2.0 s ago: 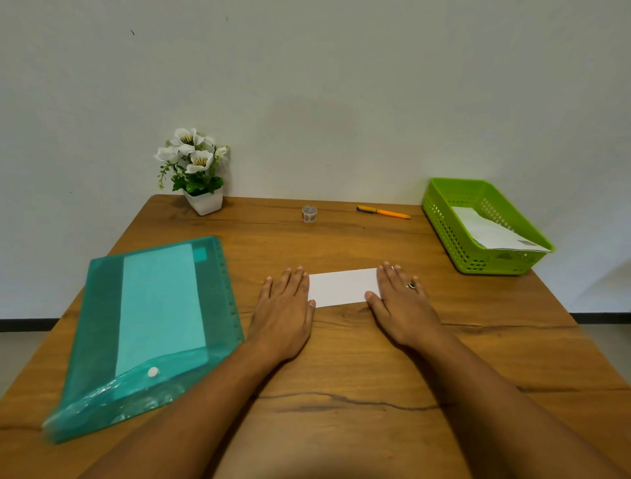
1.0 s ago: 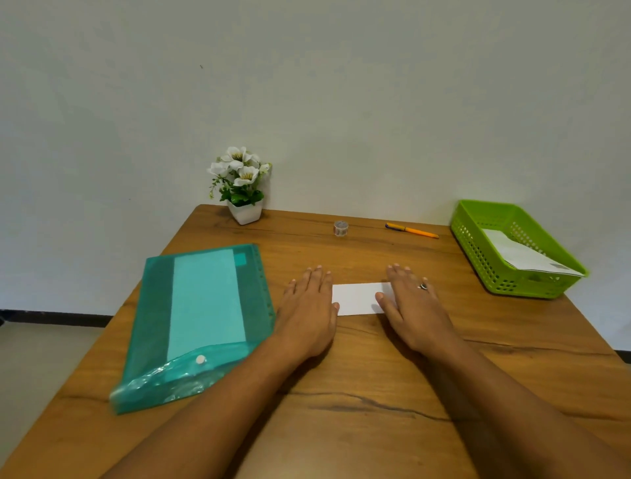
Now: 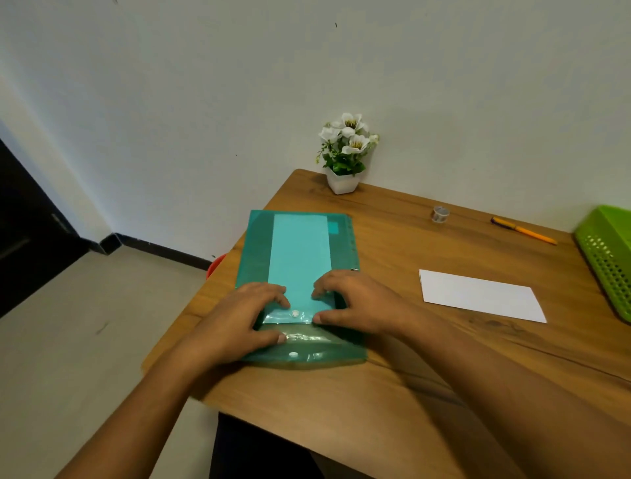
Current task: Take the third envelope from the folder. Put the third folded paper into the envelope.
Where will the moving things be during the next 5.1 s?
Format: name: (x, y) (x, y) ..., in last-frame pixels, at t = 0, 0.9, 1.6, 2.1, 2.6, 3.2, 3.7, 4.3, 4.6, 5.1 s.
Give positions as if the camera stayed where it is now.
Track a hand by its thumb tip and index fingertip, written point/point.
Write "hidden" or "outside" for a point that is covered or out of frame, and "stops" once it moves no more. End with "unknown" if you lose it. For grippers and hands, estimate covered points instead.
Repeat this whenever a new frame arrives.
white envelope: (300, 262) (298, 259) (330, 269) (366, 184) (363, 227) (379, 237) (408, 241) (410, 252) (395, 249) (385, 240)
teal plastic folder: (300, 279) (299, 281) (302, 277) (304, 275) (305, 274) stops
left hand: (287, 335)/(292, 308) (297, 322)/(288, 293) (300, 321)/(294, 292) (303, 284)/(290, 299) (306, 303)/(296, 293) (297, 288)/(309, 270) (427, 260)/(443, 240) (437, 285)/(446, 251) (443, 290)/(449, 273) (441, 282)/(430, 286)
right hand: (313, 315)/(312, 292) (316, 300)/(313, 299) (352, 244)/(347, 250) (437, 156)/(425, 161) (409, 220)/(401, 216) (436, 244)/(423, 236) (483, 256)/(495, 231) (475, 277)/(474, 271) (468, 274)/(461, 273) (473, 308)/(480, 277)

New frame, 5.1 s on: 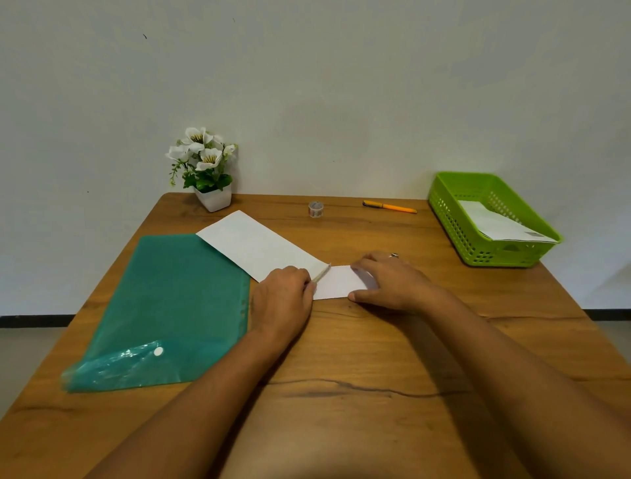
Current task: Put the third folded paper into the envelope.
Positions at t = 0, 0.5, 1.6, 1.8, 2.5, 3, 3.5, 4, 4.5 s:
folded white paper: (355, 281) (374, 301) (382, 282) (366, 276) (359, 281) (374, 282) (375, 294) (356, 299) (316, 285)
white envelope: (262, 248) (264, 247) (271, 245) (270, 244) (281, 247) (279, 243) (268, 245) (280, 249) (277, 245)
left hand: (314, 277)/(308, 283) (308, 271)/(307, 255) (310, 276)/(313, 262) (308, 277)/(318, 260) (315, 279)/(330, 255) (308, 268)/(317, 247) (320, 266)/(319, 239) (326, 278)/(332, 248) (314, 280)/(327, 257)
right hand: (347, 293)/(352, 261) (359, 314)/(374, 285) (368, 277)/(384, 276) (362, 268)/(367, 270) (354, 270)/(358, 268) (375, 260)/(380, 243) (369, 268)/(369, 255) (348, 279)/(354, 268) (359, 306)/(363, 287)

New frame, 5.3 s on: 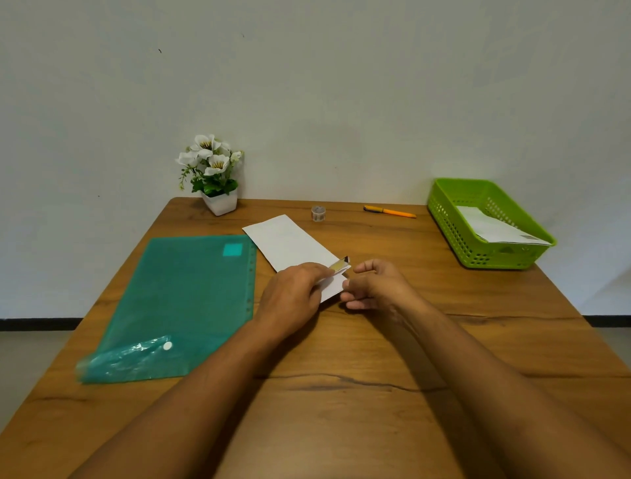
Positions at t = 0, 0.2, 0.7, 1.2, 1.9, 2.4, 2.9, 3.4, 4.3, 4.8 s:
folded white paper: (331, 287) (339, 284) (343, 275) hidden hidden hidden hidden hidden hidden hidden
white envelope: (292, 250) (293, 250) (300, 248) (303, 250) (321, 220) (336, 163) (330, 222) (329, 230) (367, 272) (366, 291)
left hand: (322, 281)/(333, 263) (326, 279)/(336, 261) (331, 278)/(345, 260) (335, 280)/(351, 258) (323, 162)/(330, 151) (309, 101)/(314, 92) (312, 141)/(309, 130) (327, 161)/(330, 162) (296, 263)/(292, 250) (301, 288)/(301, 289)
right hand: (345, 288)/(354, 271) (342, 294)/(347, 283) (344, 274)/(346, 273) (347, 273)/(340, 270) (343, 141)/(335, 165) (379, 106)/(374, 83) (361, 153)/(380, 131) (338, 161)/(336, 159) (350, 247)/(348, 232) (324, 276)/(311, 264)

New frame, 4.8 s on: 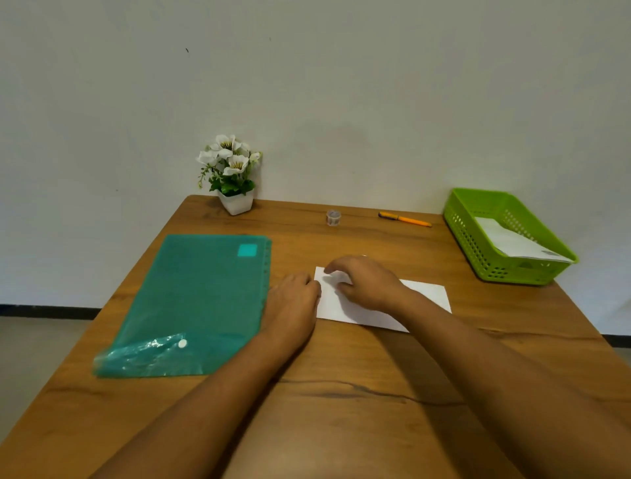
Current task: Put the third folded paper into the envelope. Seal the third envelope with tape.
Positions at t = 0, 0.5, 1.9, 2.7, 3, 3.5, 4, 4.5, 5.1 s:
white envelope: (382, 299) (382, 303) (382, 303) (375, 296) (365, 291) stops
small patterned tape roll: (333, 218) (333, 218) (333, 218) (333, 218) (333, 218) (333, 218) (333, 218) (334, 217) (353, 273)
left hand: (315, 292)/(315, 293) (318, 322)/(320, 317) (319, 323)/(320, 320) (316, 323)/(317, 314) (333, 287)/(329, 259) (335, 285)/(327, 260) (337, 277)/(333, 255) (329, 216)/(331, 215) (353, 275)/(350, 275)
right hand: (339, 281)/(326, 268) (325, 296)/(321, 301) (320, 284)/(317, 288) (347, 294)/(354, 277) (338, 293)/(342, 276) (352, 287)/(367, 262) (386, 283)/(401, 260) (387, 281)/(401, 258) (387, 289)/(393, 274)

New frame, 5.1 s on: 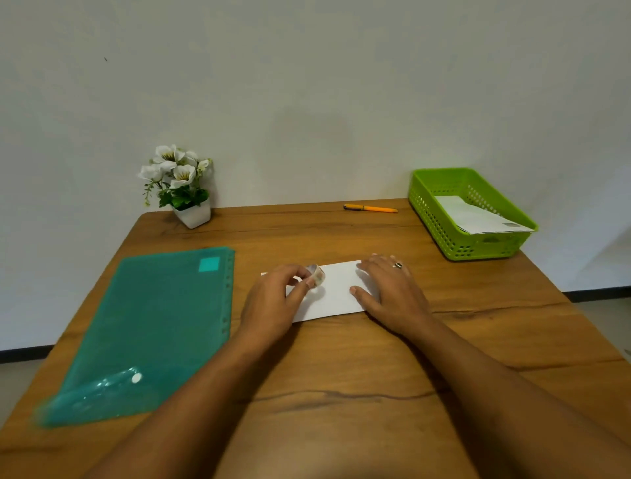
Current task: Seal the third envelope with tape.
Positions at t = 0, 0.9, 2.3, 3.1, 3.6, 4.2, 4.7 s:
small patterned tape roll: (314, 275) (306, 280) (293, 219) stops
small piece of patterned tape: hidden hidden (349, 269) (383, 257) (371, 261) stops
left hand: (314, 277)/(313, 277) (302, 290)/(302, 278) (292, 216)/(290, 217) (347, 270)/(355, 261) (348, 270)/(361, 248) (349, 272)/(364, 256) (350, 273)/(365, 255)
right hand: (354, 285)/(359, 268) (318, 274)/(319, 278) (356, 270)/(358, 269) (385, 255)/(389, 261) (381, 257)/(383, 264) (379, 258)/(384, 265) (373, 260)/(383, 267)

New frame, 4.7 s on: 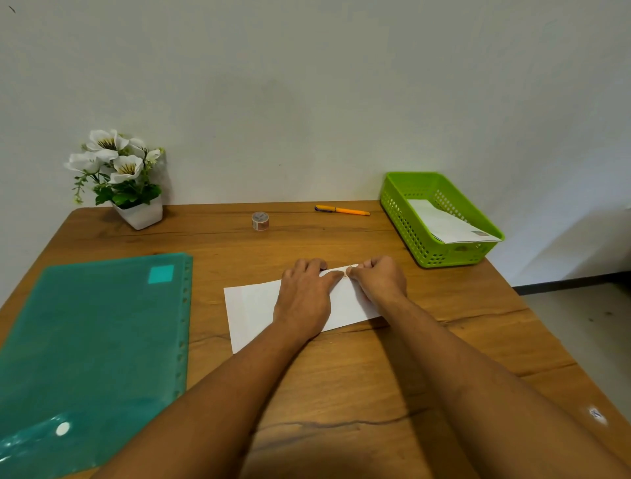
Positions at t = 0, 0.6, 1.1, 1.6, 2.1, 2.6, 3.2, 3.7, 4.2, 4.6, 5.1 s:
white envelope: (303, 305) (303, 305) (303, 305) (303, 305) (303, 305) (303, 305) (303, 305) (303, 305) (298, 312) (303, 311) (324, 267)
small piece of patterned tape: (348, 273) (347, 273) (348, 274) (348, 274) (348, 274) (348, 274) (348, 274) (348, 274) (341, 277) (348, 273) (387, 249)
left hand: (324, 283)/(339, 263) (325, 282)/(338, 263) (324, 279)/(332, 260) (326, 281)/(332, 261) (328, 283)/(335, 261) (326, 282)/(333, 263) (327, 284)/(332, 260) (326, 281)/(333, 261) (251, 290)/(229, 272) (242, 301)/(235, 264) (251, 285)/(252, 271)
right hand: (347, 267)/(358, 275) (347, 269)/(357, 274) (358, 273)/(355, 267) (357, 288)/(345, 276) (356, 287)/(358, 274) (353, 290)/(342, 268) (350, 284)/(356, 263) (346, 283)/(357, 260) (338, 306)/(359, 280) (348, 300)/(366, 271) (389, 274)/(388, 274)

